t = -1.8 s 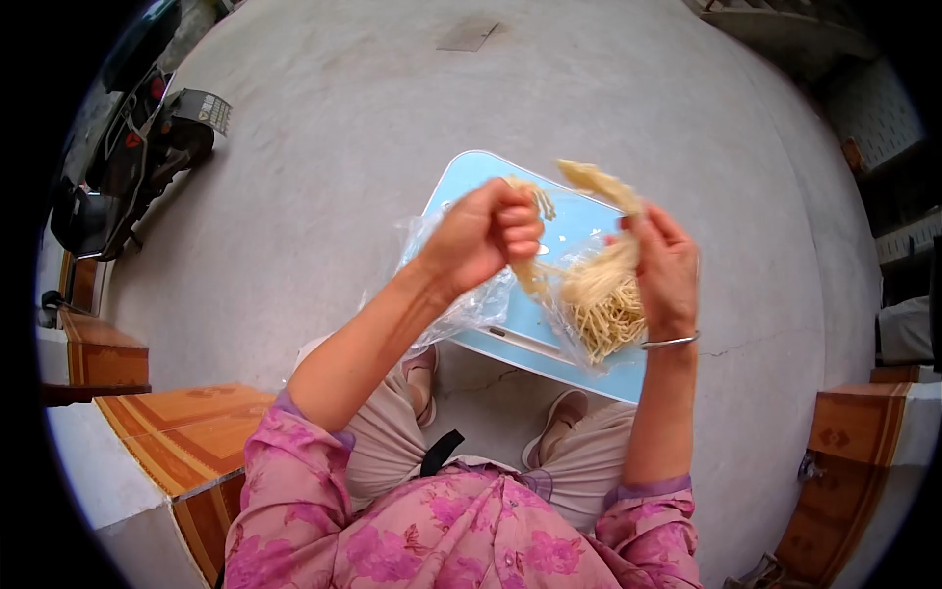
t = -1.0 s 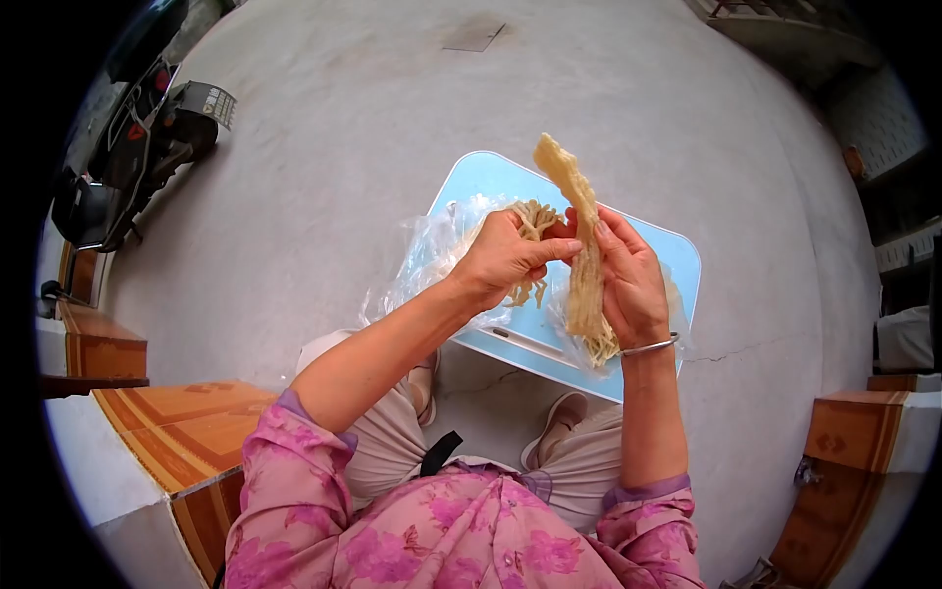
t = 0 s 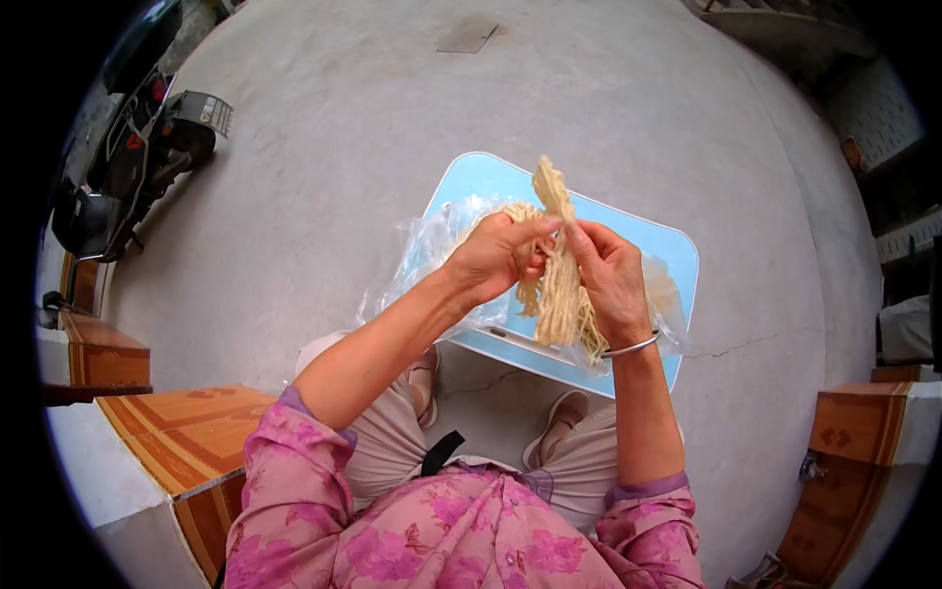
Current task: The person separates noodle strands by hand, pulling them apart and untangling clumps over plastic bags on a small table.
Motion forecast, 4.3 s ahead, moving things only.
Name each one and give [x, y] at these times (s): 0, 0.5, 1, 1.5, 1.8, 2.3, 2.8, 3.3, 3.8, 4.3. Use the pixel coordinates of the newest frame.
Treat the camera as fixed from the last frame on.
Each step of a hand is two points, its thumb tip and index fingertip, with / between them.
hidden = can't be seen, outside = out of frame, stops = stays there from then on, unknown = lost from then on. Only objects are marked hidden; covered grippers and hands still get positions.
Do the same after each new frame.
bunch of loose noodle strands: [527, 243] [434, 147] [518, 219] [520, 229] [536, 235] [526, 222] [501, 186] [510, 210] [515, 220] [442, 197]
flat strip of stuck-together noodles: [562, 243] [742, 242] [621, 222] [589, 238] [583, 239] [591, 231] [719, 227] [621, 235] [619, 241] [766, 284]
left hand: [555, 221]/[555, 233] [411, 114]/[417, 125] [553, 224]/[545, 221] [549, 229]/[546, 235] [571, 244]/[565, 245] [541, 216]/[542, 223] [468, 158]/[490, 150] [533, 198]/[538, 201] [521, 197]/[540, 204] [435, 151]/[421, 162]
right hand: [574, 228]/[559, 228] [747, 244]/[743, 239] [631, 215]/[616, 202] [595, 233]/[588, 219] [590, 235]/[585, 217] [599, 232]/[597, 207] [734, 224]/[730, 215] [598, 212]/[594, 218] [598, 216]/[595, 223] [793, 258]/[790, 251]

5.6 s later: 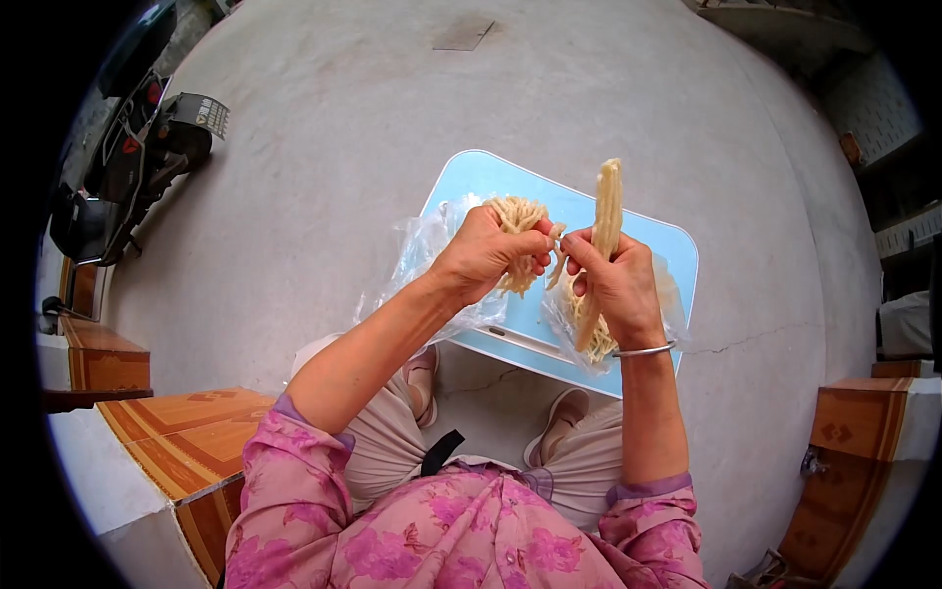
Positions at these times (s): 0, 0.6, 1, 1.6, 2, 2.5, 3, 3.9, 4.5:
bunch of loose noodle strands: [518, 228] [495, 236] [483, 214] [512, 232] [524, 234] [524, 236] [488, 199] [532, 239] [517, 224]
flat strip of stuck-together noodles: [603, 247] [697, 257] [712, 267] [592, 252] [576, 249] [578, 240] [704, 253] [589, 247] [621, 237]
left hand: [550, 241]/[550, 232] [491, 211]/[487, 207] [483, 190]/[490, 192] [526, 201]/[537, 208] [563, 232]/[566, 233] [539, 210]/[549, 219] [484, 162]/[497, 170] [545, 220]/[553, 228] [539, 200]/[541, 207]
right hand: [571, 236]/[568, 243] [706, 220]/[696, 219] [725, 218]/[713, 213] [559, 237]/[554, 247] [587, 218]/[551, 233] [594, 217]/[578, 230] [721, 223]/[702, 223] [607, 223]/[593, 228] [587, 216]/[586, 220]

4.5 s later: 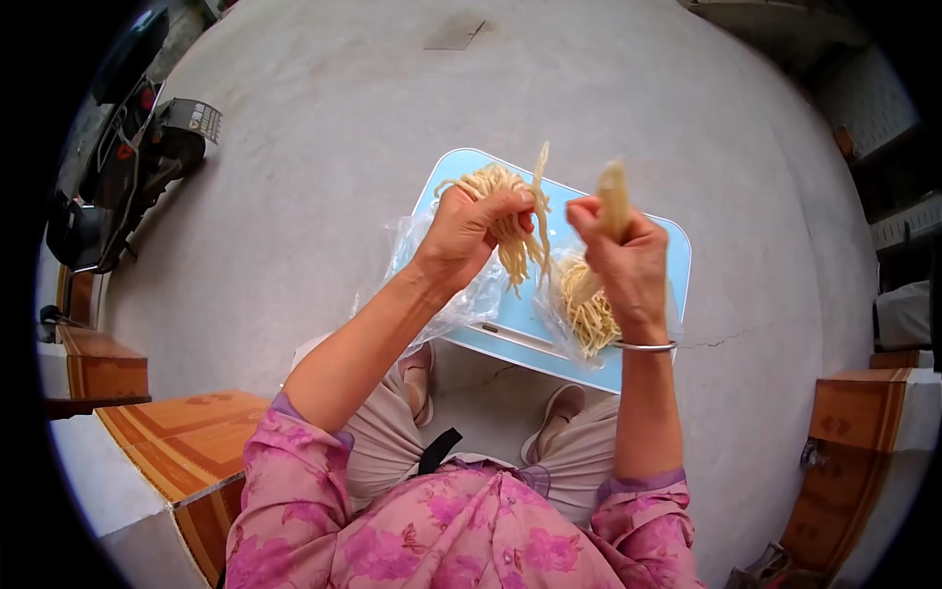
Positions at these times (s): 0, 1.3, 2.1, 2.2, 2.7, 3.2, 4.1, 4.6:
bunch of loose noodle strands: [505, 218] [530, 242] [508, 227] [510, 227] [521, 232] [452, 181] [510, 227] [498, 197]
flat strip of stuck-together noodles: [609, 228] [612, 233] [557, 253] [557, 235] [573, 239] [700, 235] [568, 232] [560, 241]
left hand: [527, 194]/[529, 201] [557, 219]/[571, 224] [546, 228]/[540, 230] [544, 227]/[539, 228] [538, 216]/[549, 220] [454, 144]/[449, 156] [531, 197]/[530, 205] [522, 184]/[528, 171]
right hand: [575, 208]/[574, 212] [582, 216]/[580, 221] [554, 224]/[539, 234] [559, 228]/[546, 231] [584, 214]/[567, 221] [722, 208]/[703, 197] [573, 220]/[558, 216] [564, 240]/[550, 240]

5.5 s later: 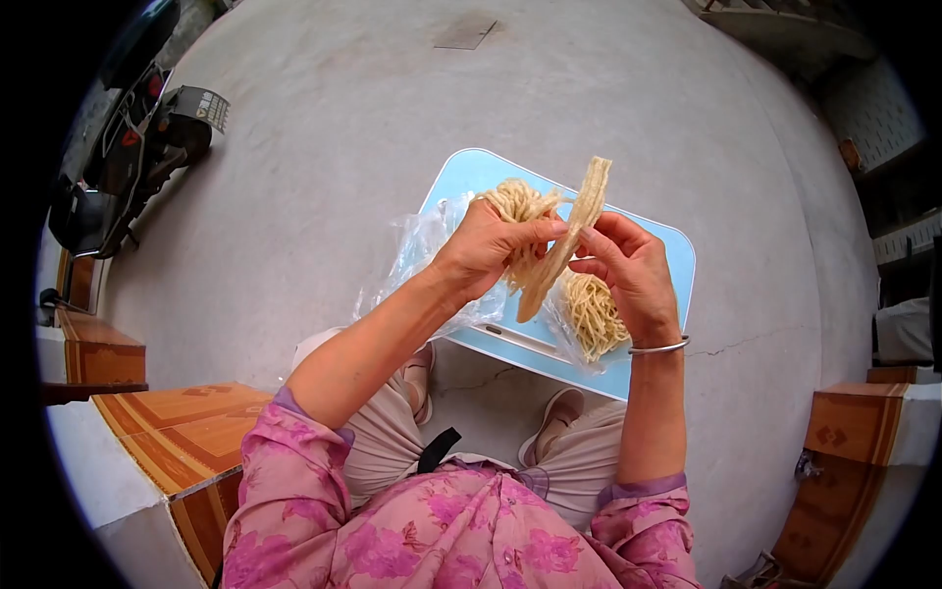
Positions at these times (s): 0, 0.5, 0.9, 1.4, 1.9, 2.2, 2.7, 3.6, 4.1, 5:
bunch of loose noodle strands: [523, 221] [525, 224] [525, 229] [493, 197] [497, 195] [521, 216] [451, 180] [523, 227] stops
flat strip of stuck-together noodles: [571, 239] [563, 254] [571, 248] [641, 224] [711, 238] [596, 233] [757, 271] [599, 241] stops
left hand: [563, 226]/[556, 219] [562, 239]/[547, 248] [565, 233]/[555, 241] [507, 171]/[510, 176] [513, 166]/[519, 169] [555, 214]/[556, 208] [453, 144]/[458, 138] [557, 234]/[558, 226] [561, 236]/[557, 237] [563, 244]/[559, 246]
right hand: [590, 223]/[576, 219] [571, 233]/[572, 234] [581, 232]/[574, 232] [658, 225]/[656, 224] [723, 230]/[706, 226] [563, 231]/[567, 226] [794, 244]/[787, 248] [569, 234]/[572, 240] [566, 249]/[570, 244] [572, 242]/[572, 247]

